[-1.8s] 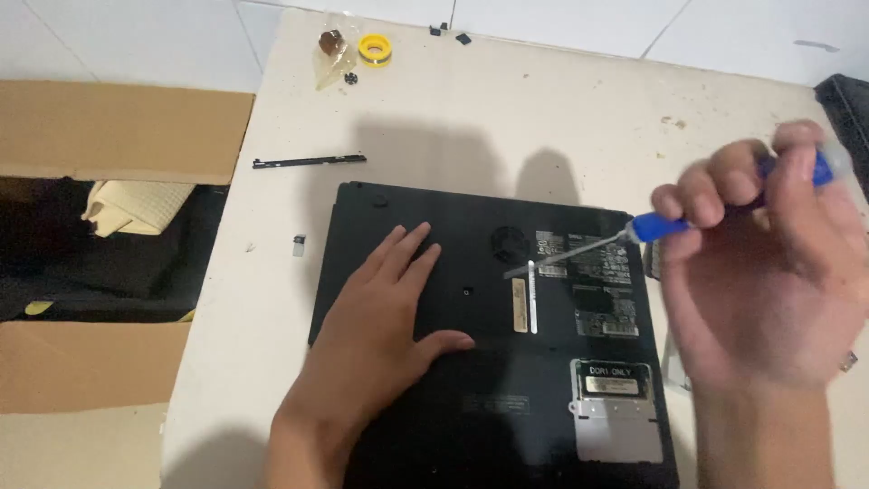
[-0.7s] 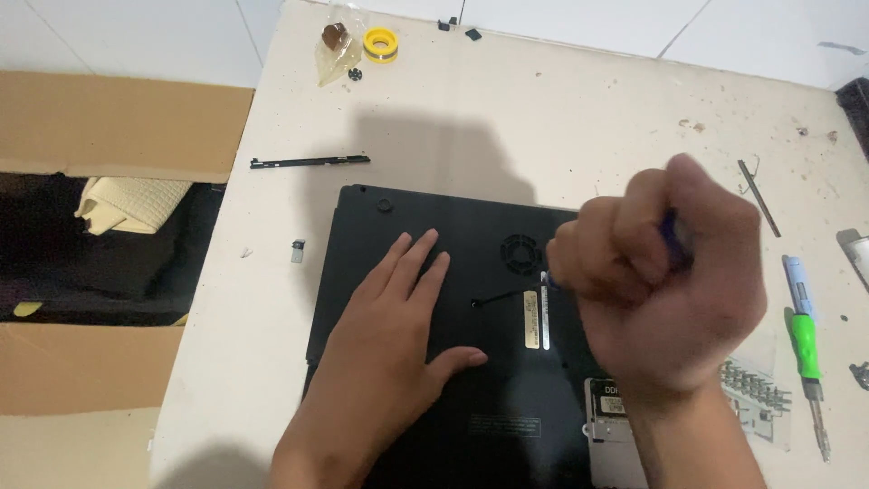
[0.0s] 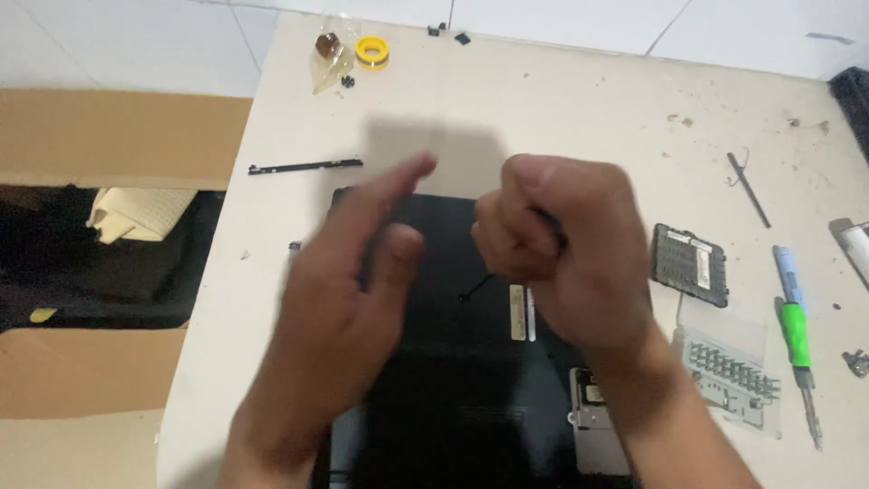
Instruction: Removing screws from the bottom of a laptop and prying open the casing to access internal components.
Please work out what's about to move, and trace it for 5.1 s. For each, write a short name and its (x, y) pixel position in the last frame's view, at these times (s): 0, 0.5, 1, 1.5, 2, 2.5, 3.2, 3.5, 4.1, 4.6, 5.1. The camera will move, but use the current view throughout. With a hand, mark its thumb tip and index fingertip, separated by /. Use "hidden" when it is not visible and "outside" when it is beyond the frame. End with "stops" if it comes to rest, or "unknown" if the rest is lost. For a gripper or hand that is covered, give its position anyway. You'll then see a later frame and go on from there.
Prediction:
blue-handled screwdriver: (530, 236) (529, 228) (520, 234) (472, 218) (498, 218) (499, 225) (530, 247) (500, 233) (489, 247) (485, 245) (465, 269)
left hand: (408, 228)/(423, 162) (528, 242)/(589, 159) (532, 238)/(567, 211) (525, 181)/(515, 169) (524, 220)/(536, 166) (525, 235)/(577, 163) (562, 239)/(562, 207) (563, 233)/(512, 197) (563, 252)/(528, 194) (545, 257)/(475, 207) (504, 292)/(553, 233)
right hand: (525, 172)/(549, 246) (632, 151)/(549, 235) (608, 195)/(483, 242) (472, 249)/(481, 242) (483, 260)/(455, 243) (487, 265)/(476, 259) (512, 272)/(506, 274) (484, 260)/(506, 260) (509, 273)/(478, 251) (484, 275)/(476, 259) (492, 293)/(464, 289)

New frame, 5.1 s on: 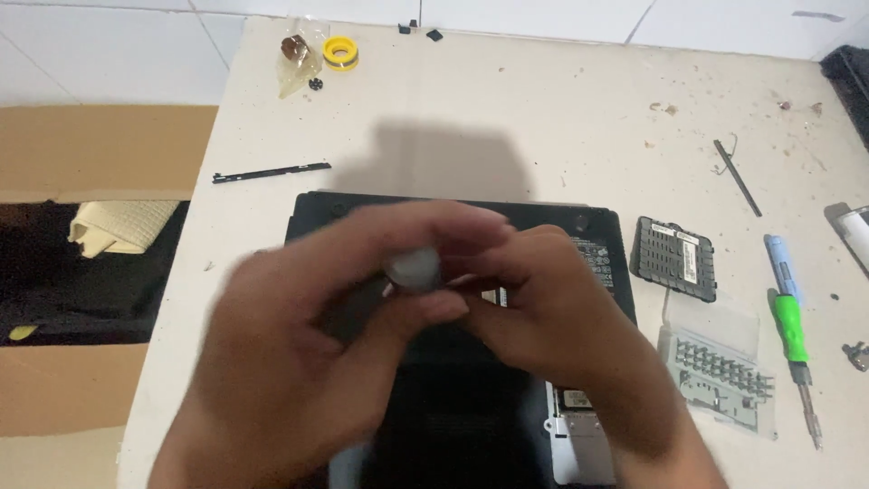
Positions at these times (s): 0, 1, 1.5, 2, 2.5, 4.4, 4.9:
blue-handled screwdriver: (414, 272) (432, 228) (474, 246) (503, 256) (478, 259) (486, 275) (462, 271)
left hand: (443, 297)/(490, 231) (487, 229)/(413, 176) (325, 265)/(343, 200) (260, 310)/(264, 277) (471, 378)/(412, 284) unknown
right hand: (454, 295)/(424, 292) (410, 268)/(446, 248) (435, 286)/(451, 218) (479, 298)/(478, 240) (461, 303)/(465, 226) (472, 281)/(543, 275) (492, 272)/(529, 270)

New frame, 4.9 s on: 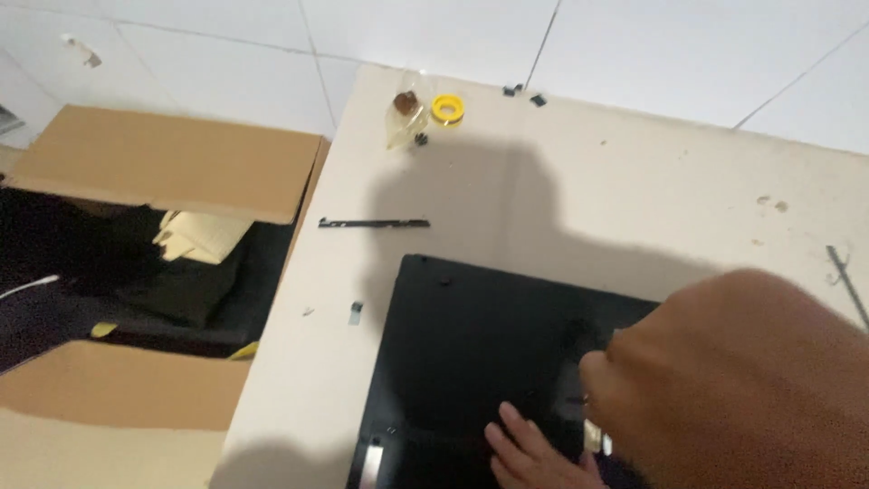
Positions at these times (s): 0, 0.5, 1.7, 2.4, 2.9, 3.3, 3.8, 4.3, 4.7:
blue-handled screwdriver: (602, 402) (583, 402) hidden hidden (624, 420) (613, 422) hidden hidden hidden
right hand: (636, 411)/(688, 425) (578, 401)/(706, 424) (612, 401)/(658, 453) (617, 383)/(677, 455) (619, 434)/(650, 458) (677, 447)/outside (577, 439)/(663, 451) (548, 441)/(536, 408) outside/(721, 483)

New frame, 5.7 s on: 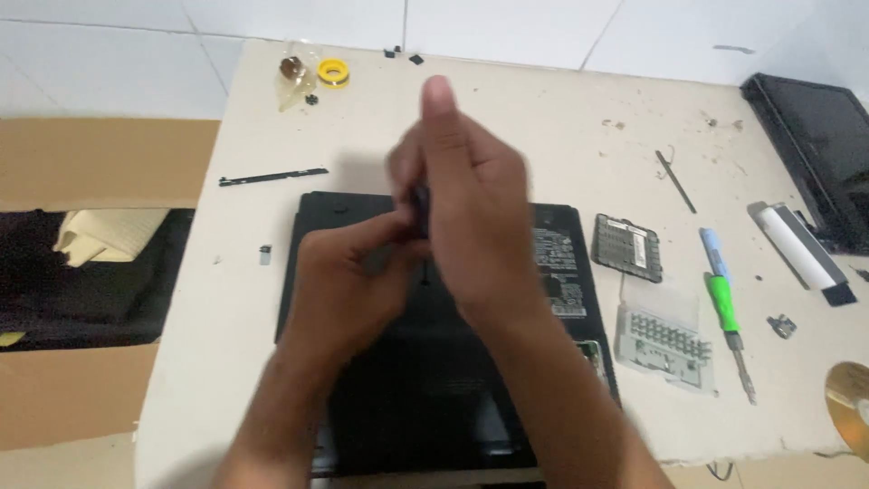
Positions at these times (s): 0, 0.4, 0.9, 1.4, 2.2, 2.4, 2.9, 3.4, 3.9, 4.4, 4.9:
blue-handled screwdriver: (421, 217) (431, 247) (418, 254) hidden hidden hidden (391, 235) (388, 239) (385, 244) (416, 239) (447, 233)
left hand: (424, 249)/(433, 227) (433, 255)/(444, 252) (422, 249)/(437, 246) (438, 256)/(442, 240) (419, 256)/(431, 248) (406, 261)/(397, 278) (390, 260)/(392, 265) (378, 277)/(365, 300) (399, 259)/(399, 249) (414, 259)/(421, 258) (439, 259)/(449, 252)
right hand: (441, 91)/(417, 182) (396, 98)/(451, 206) (391, 109)/(430, 194) (395, 112)/(448, 195) (429, 108)/(406, 194) (388, 107)/(405, 218) (293, 132)/(352, 213) (314, 140)/(370, 220) (298, 161)/(358, 188) (382, 104)/(400, 201) (463, 103)/(463, 179)

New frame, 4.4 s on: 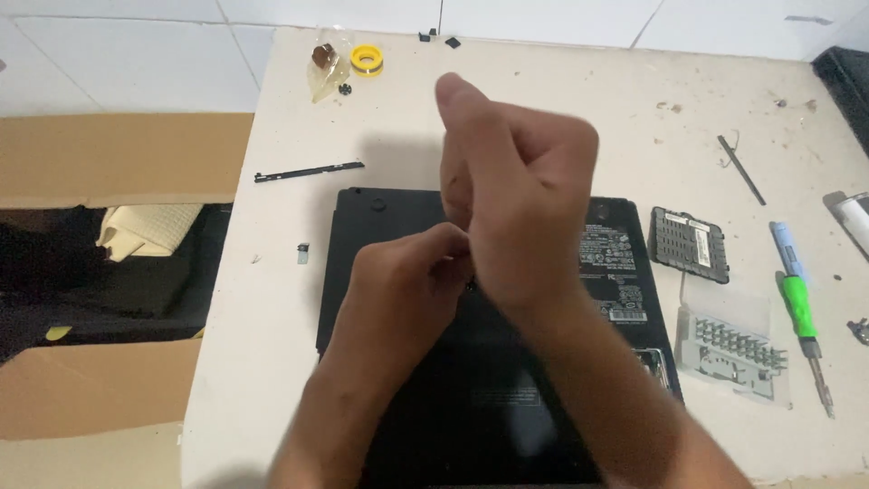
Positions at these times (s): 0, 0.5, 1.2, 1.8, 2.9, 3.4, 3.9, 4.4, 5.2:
blue-handled screwdriver: (473, 241) (508, 235) hidden hidden (504, 255) (515, 211) (523, 207) (521, 196) (525, 194)
left hand: (462, 259)/(471, 258) (489, 260)/(501, 253) (464, 275)/(473, 280) (468, 279)/(472, 285) (493, 268)/(476, 274) (498, 262)/(476, 269) (509, 236)/(526, 186) (537, 227)/(516, 185) (527, 243)/(512, 205)
right hand: (452, 88)/(467, 202) (553, 84)/(538, 175) (477, 181)/(566, 232) (480, 161)/(494, 282) (535, 170)/(584, 185) (508, 140)/(532, 132) (517, 168)/(526, 144) (547, 160)/(506, 139) (532, 186)/(516, 128)

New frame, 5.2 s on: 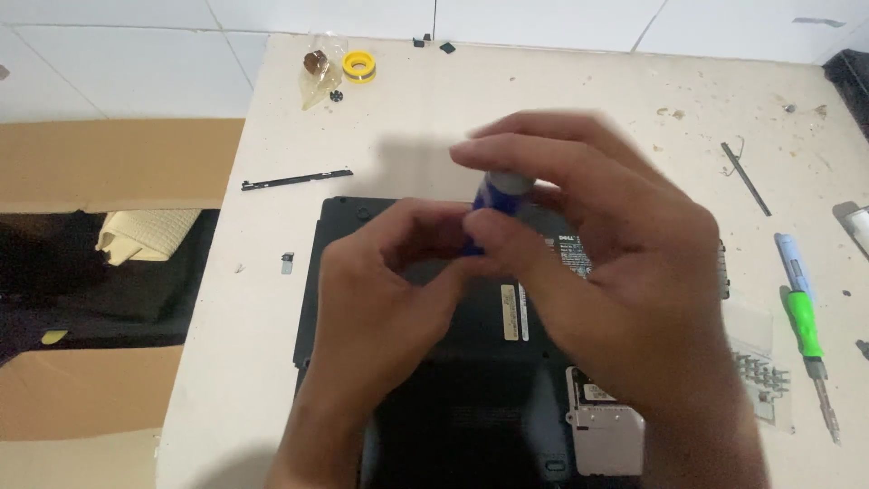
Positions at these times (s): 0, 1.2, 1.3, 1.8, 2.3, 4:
blue-handled screwdriver: (489, 215) (513, 218) (521, 217) outside outside outside
left hand: (498, 263)/(482, 224) (436, 316)/(452, 267) (444, 314)/(458, 274) (495, 304)/(505, 283) (757, 399)/(787, 371) outside
right hand: (488, 210)/(469, 149) (513, 191)/(563, 118) (522, 187)/(577, 112) outside outside outside

